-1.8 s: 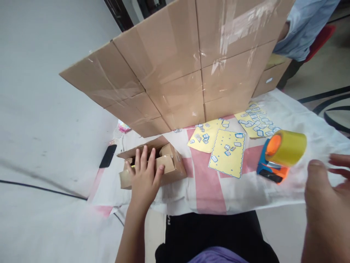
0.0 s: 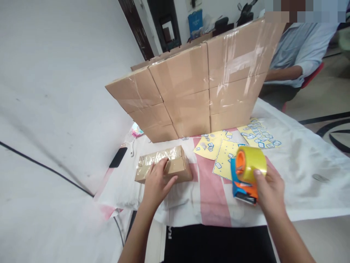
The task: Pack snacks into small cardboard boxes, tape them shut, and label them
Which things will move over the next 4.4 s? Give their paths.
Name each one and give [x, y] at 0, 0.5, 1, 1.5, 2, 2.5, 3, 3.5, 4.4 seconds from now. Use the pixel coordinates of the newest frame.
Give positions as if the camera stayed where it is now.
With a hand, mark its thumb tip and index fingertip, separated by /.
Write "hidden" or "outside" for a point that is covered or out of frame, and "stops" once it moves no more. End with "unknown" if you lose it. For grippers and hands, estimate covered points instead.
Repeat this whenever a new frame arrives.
blue and orange tape dispenser with yellow roll: [248, 172] [210, 185] [216, 179] [218, 176] [212, 182] [213, 195] [275, 169] [274, 165] [274, 165]
strip of clear tape: hidden hidden [216, 217] [215, 223] [209, 224] [186, 207] [164, 192] [164, 196] [163, 165]
left hand: [173, 175]/[167, 160] [211, 203]/[215, 203] [216, 208]/[219, 216] [214, 213]/[216, 222] [207, 210]/[207, 226] [207, 222]/[207, 236] [157, 187]/[158, 183] [157, 186]/[154, 176] [153, 165]/[151, 158]
right hand: [253, 166]/[248, 164] [221, 183]/[205, 180] [227, 172]/[216, 175] [232, 163]/[220, 168] [217, 171]/[213, 169] [226, 187]/[216, 188] [276, 166]/[274, 160] unknown

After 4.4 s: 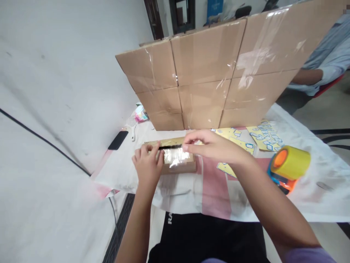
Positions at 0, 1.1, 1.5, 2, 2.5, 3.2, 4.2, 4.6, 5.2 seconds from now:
small cardboard box: [171, 156] [170, 156] [168, 156] [168, 156] [168, 156] [168, 155] [168, 155] [167, 155] [162, 157]
strip of clear tape: [173, 154] [161, 146] [168, 148] stops
small label sticker: hidden hidden hidden [223, 161] [221, 160] [209, 153] [196, 152] [194, 153] hidden
left hand: [160, 152]/[158, 145] [167, 162]/[171, 154] [169, 167]/[170, 160] [170, 165]/[170, 159] [169, 166]/[170, 159] [170, 165]/[170, 159] [170, 164]/[169, 157] [170, 163]/[169, 157] [163, 168]/[163, 161]
right hand: [184, 146]/[186, 154] [168, 145]/[172, 142] [207, 132]/[208, 136] [225, 162]/[221, 161] [225, 161]/[226, 163] [211, 155]/[212, 158] [198, 155]/[197, 156] [197, 161]/[192, 157] [188, 177]/[191, 145]

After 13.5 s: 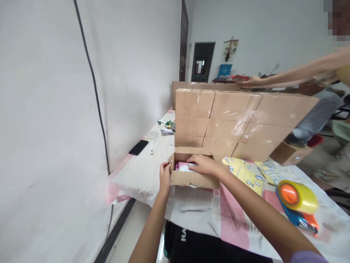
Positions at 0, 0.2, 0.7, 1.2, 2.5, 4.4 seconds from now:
small cardboard box: [194, 172] [193, 171] [197, 172] [198, 169] [199, 171] [212, 180]
blue and orange tape dispenser with yellow roll: [297, 204] [297, 204] [297, 204] [297, 204] [297, 204] [290, 209]
left hand: [170, 165]/[169, 164] [168, 164]/[165, 159] [173, 172]/[176, 157] [176, 167]/[176, 164] [186, 166]/[182, 160] [219, 190]/[216, 176]
right hand: [190, 168]/[185, 164] [221, 154]/[219, 150] [232, 162]/[231, 156] [223, 167]/[215, 162] [216, 161]/[213, 162] [297, 203]/[284, 198]

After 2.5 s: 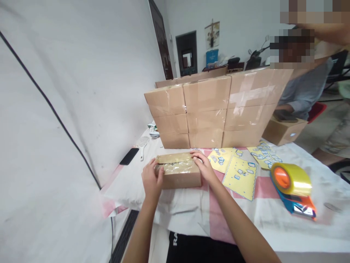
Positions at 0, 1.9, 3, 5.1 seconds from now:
small cardboard box: [179, 170] [192, 177] stops
blue and orange tape dispenser with yellow roll: [292, 188] [282, 193] [263, 208] hidden
left hand: [165, 168]/[161, 162] [201, 186]/[198, 172] [254, 222]/[256, 217] outside
right hand: [194, 156]/[192, 159] [287, 186]/[276, 182] [281, 206]/[258, 205] unknown

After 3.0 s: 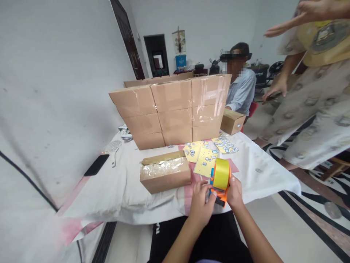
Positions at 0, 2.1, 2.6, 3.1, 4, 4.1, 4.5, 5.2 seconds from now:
blue and orange tape dispenser with yellow roll: [220, 180] hidden [246, 175] [241, 169] [234, 160] stops
strip of clear tape: hidden hidden hidden [153, 187] [163, 191] [161, 176] [156, 161] [162, 162]
left hand: [215, 192]/[216, 189] [206, 257]/[202, 262] [135, 189]/[139, 189] [144, 185]/[149, 184] [139, 183]/[141, 185] [137, 178]/[138, 176] [141, 167]/[146, 163] [157, 180]/[160, 174]

